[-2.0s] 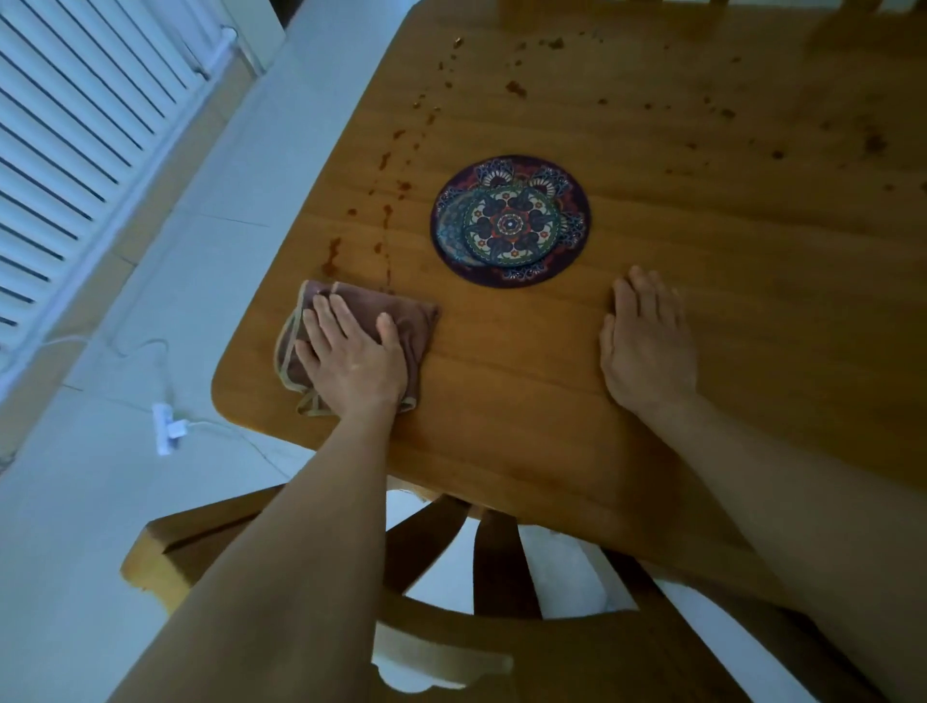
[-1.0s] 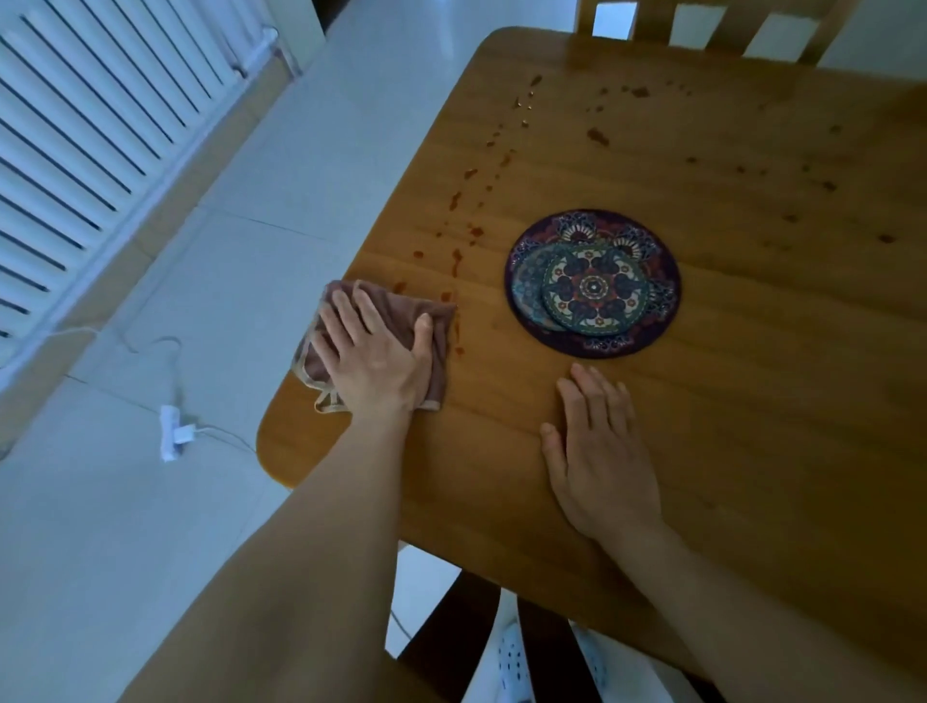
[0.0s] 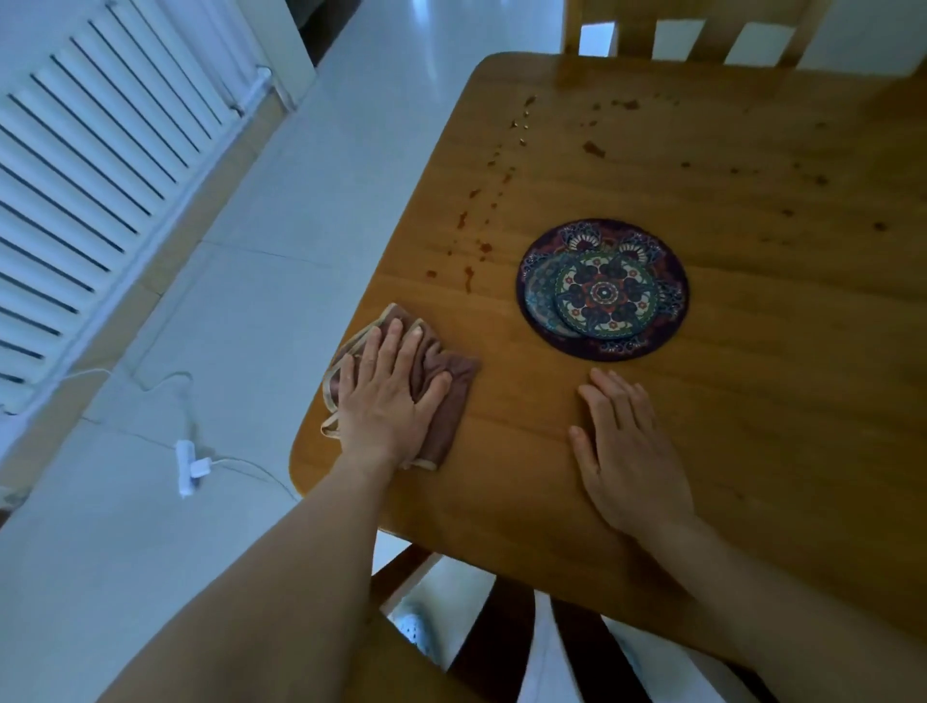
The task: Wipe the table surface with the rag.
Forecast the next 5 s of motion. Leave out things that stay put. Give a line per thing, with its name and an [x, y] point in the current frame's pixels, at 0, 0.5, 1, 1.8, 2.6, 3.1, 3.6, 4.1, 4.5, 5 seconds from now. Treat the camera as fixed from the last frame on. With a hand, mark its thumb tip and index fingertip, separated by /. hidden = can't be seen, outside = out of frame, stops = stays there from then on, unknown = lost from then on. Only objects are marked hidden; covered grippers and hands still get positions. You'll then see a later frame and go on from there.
brown rag with tan trim: [401, 384] [401, 350] [405, 343] [409, 301] [473, 322] [457, 396] [606, 456] [468, 362] [460, 271] [438, 294]
left hand: [439, 368]/[412, 323] [440, 346]/[428, 296] [440, 347]/[441, 291] [439, 302]/[452, 264] [484, 329]/[474, 309] [447, 239]/[462, 212] [450, 244]/[459, 216] [444, 236]/[458, 216] [432, 210]/[453, 201] [431, 216]/[446, 192]
right hand: [575, 429]/[583, 391] [567, 423]/[585, 386] [553, 396]/[582, 382] [553, 397]/[582, 387] [455, 316]/[486, 291] [446, 341]/[505, 342] [605, 393]/[672, 425] [455, 320]/[511, 331] [439, 241]/[491, 222] [417, 260]/[476, 257]

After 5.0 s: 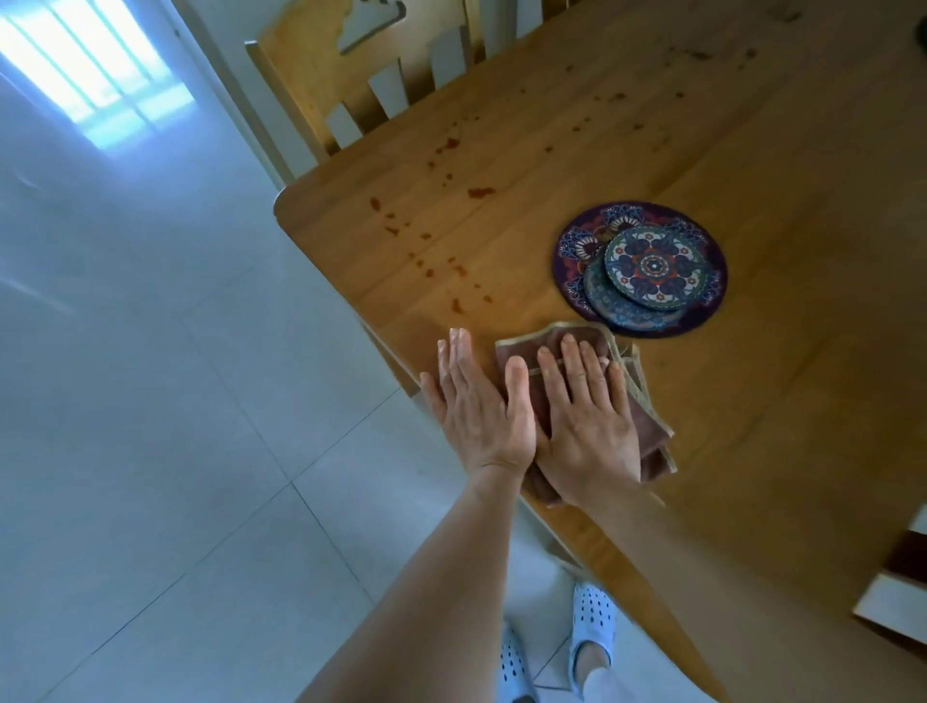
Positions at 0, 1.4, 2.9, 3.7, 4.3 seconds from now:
brown rag with tan trim: [582, 407] [393, 202] [452, 295] [413, 240] [435, 160]
left hand: [509, 357]/[456, 331] [330, 178]/[316, 176] [374, 210]/[356, 191] [363, 198]/[354, 186] [365, 192]/[355, 184]
right hand: [529, 406]/[553, 348] [345, 193]/[372, 162] [426, 295]/[482, 264] [405, 242]/[411, 209] [425, 143]/[439, 126]

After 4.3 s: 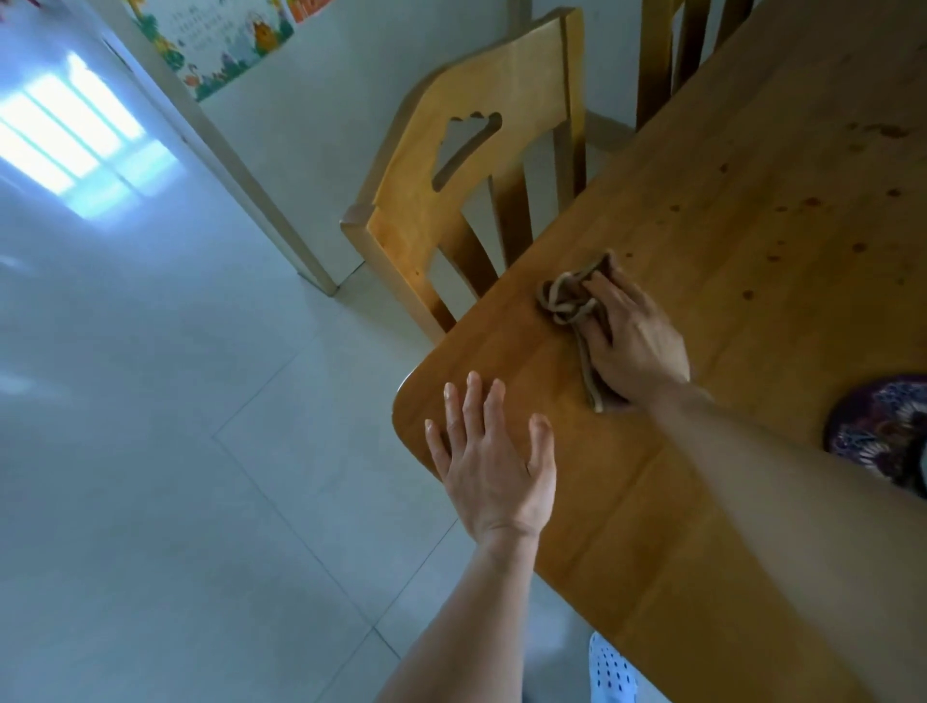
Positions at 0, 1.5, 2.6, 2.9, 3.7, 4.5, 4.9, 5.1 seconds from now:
brown rag with tan trim: [594, 326] [662, 575] [616, 466] [721, 420] [814, 296] [687, 303] [698, 243] [628, 274]
left hand: [535, 411]/[498, 377] [517, 414]/[474, 381] [528, 420]/[497, 386] [530, 426]/[502, 389] [570, 281]/[556, 252] [566, 276]/[550, 239] [566, 285]/[556, 251] [563, 276]/[558, 251]
right hand: [583, 311]/[590, 278] [655, 533]/[627, 540] [597, 506]/[597, 442] [663, 430]/[714, 377] [773, 277]/[834, 266] [668, 331]/[668, 292] [660, 241]/[689, 215] [590, 293]/[610, 256]

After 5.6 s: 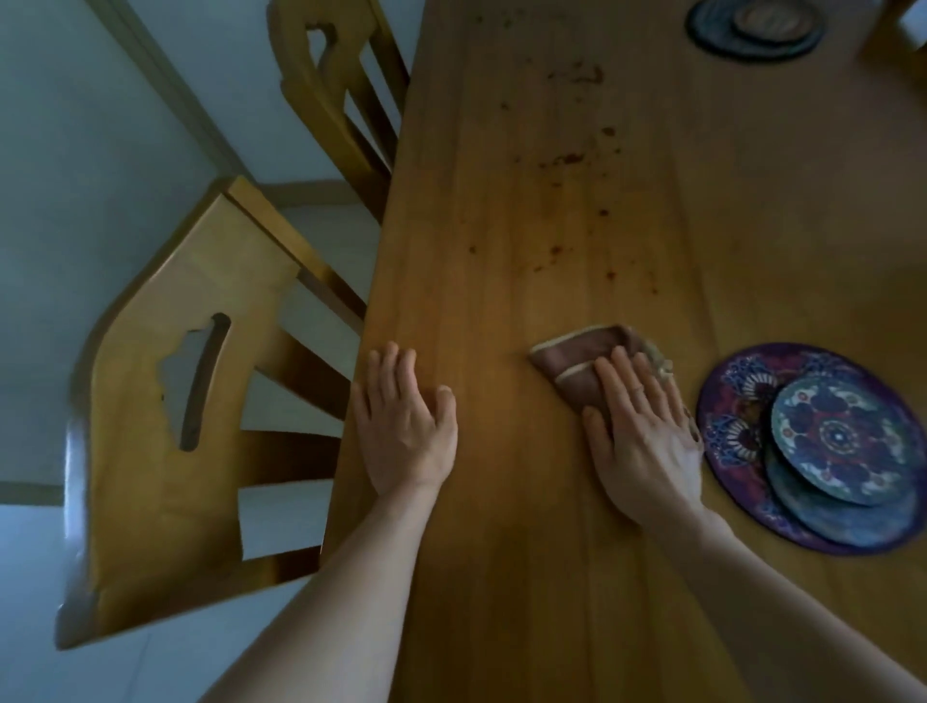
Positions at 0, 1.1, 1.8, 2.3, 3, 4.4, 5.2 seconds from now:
brown rag with tan trim: [614, 384] [491, 381] [527, 287] [554, 484] [481, 450] [441, 630] [530, 673]
left hand: [442, 382]/[407, 348] [430, 372]/[405, 345] [434, 363]/[408, 347] [444, 467]/[426, 416] [426, 571]/[405, 506] [400, 677]/[364, 592] [403, 658]/[392, 585]
right hand: [593, 403]/[606, 356] [474, 422]/[466, 375] [495, 299]/[510, 260] [545, 536]/[528, 475] [456, 486]/[455, 428] [404, 689]/[395, 601] [481, 668]/[534, 613]

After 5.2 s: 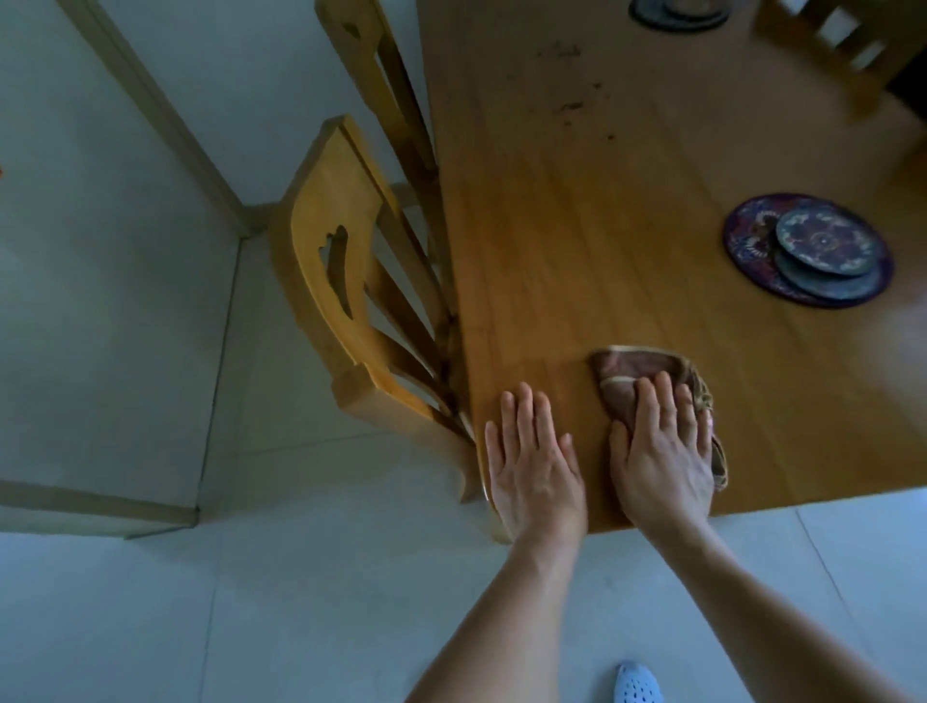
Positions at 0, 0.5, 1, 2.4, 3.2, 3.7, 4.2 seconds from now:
brown rag with tan trim: [659, 413] [601, 362] [579, 271] [484, 107] [514, 157] [530, 113] [551, 139]
left hand: [562, 427]/[536, 388] [540, 394]/[537, 391] [538, 258]/[539, 260] [494, 104]/[499, 86] [516, 166]/[547, 151] [541, 119]/[557, 101] [544, 155]/[580, 149]
right hand: [622, 419]/[649, 380] [561, 362]/[599, 324] [547, 260]/[586, 243] [554, 169]/[589, 162] [557, 170]/[588, 166] [558, 171]/[586, 165] [610, 174]/[637, 168]

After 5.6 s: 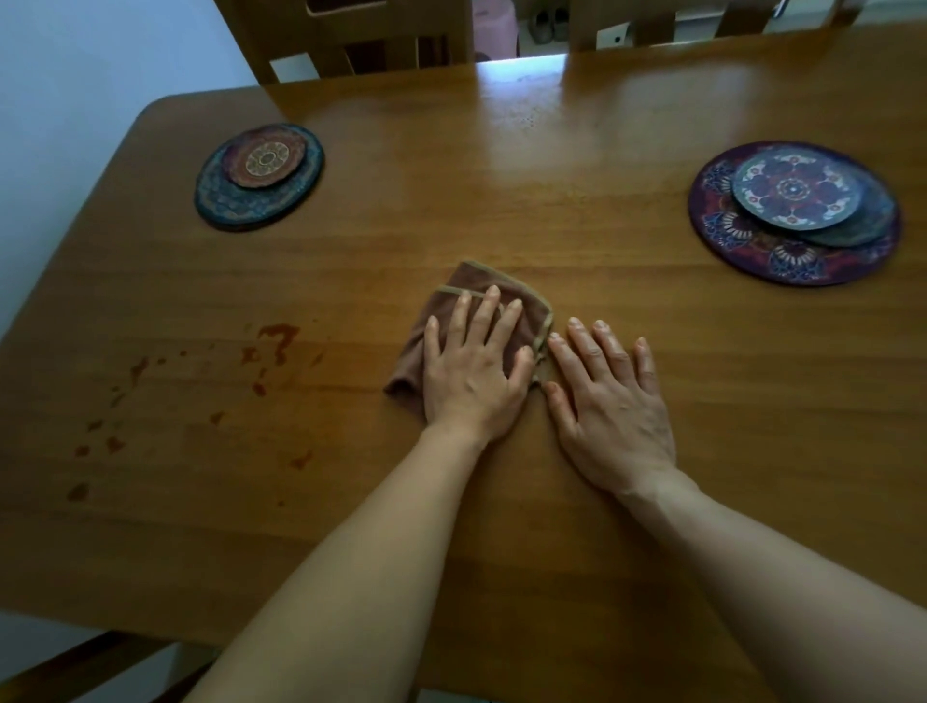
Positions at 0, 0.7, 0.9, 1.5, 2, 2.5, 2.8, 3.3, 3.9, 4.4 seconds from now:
brown rag with tan trim: [472, 341] [428, 424] [446, 461] [350, 434] [185, 495] [352, 463] [343, 386] [255, 326] [226, 439] [233, 377]
left hand: [524, 347]/[514, 300] [496, 430]/[462, 386] [486, 459]/[483, 437] [409, 431]/[402, 383] [218, 455]/[202, 427] [410, 460]/[400, 408] [393, 383]/[384, 340] [294, 305]/[281, 276] [272, 412]/[256, 376] [274, 358]/[263, 326]
right hand: [554, 383]/[557, 332] [552, 386]/[558, 334] [552, 387]/[555, 334] [459, 387]/[460, 339] [457, 386]/[460, 339] [442, 391]/[461, 340] [438, 386]/[458, 337] [361, 350]/[380, 307] stops

